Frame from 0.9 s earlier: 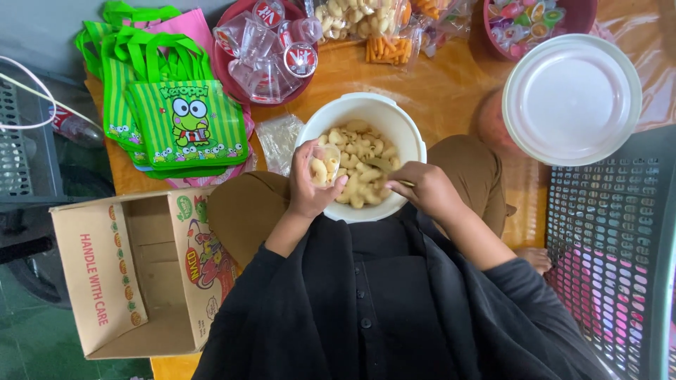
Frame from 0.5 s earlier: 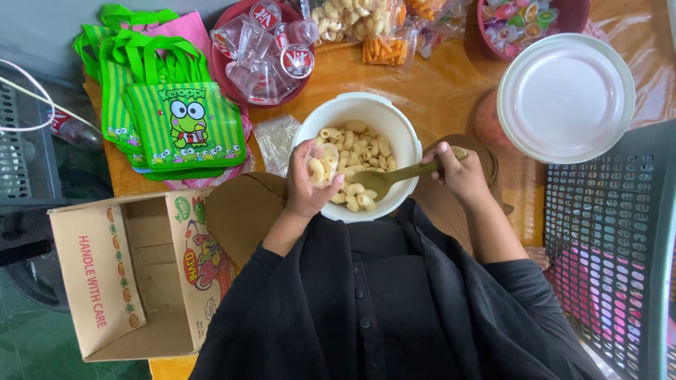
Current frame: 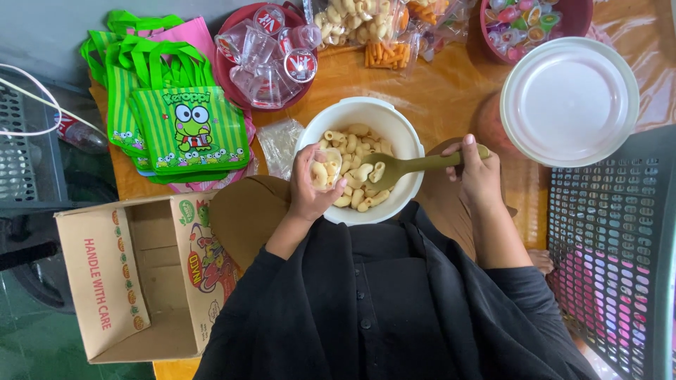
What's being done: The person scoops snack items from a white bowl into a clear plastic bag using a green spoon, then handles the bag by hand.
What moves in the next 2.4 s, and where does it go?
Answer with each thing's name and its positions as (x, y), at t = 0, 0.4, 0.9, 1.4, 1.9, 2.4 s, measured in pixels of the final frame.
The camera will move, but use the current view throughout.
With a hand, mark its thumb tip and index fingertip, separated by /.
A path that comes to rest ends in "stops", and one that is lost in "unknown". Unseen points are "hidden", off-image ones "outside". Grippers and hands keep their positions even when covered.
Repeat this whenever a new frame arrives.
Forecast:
olive green spoon: (420, 164) (419, 161) (416, 160) (392, 171) (398, 176) (389, 159)
clear plastic bag of pale snacks: (326, 169) (326, 169) (326, 168) (348, 176) (349, 183) (355, 173)
left hand: (348, 181)/(318, 145) (348, 181)/(320, 145) (348, 179)/(320, 144) (323, 148)/(351, 154) (317, 148)/(343, 162) (324, 154)/(303, 146)
right hand: (471, 133)/(448, 150) (479, 132)/(454, 148) (416, 184)/(418, 177) (388, 177)/(390, 172) (391, 189)/(389, 178) (375, 182)/(380, 175)

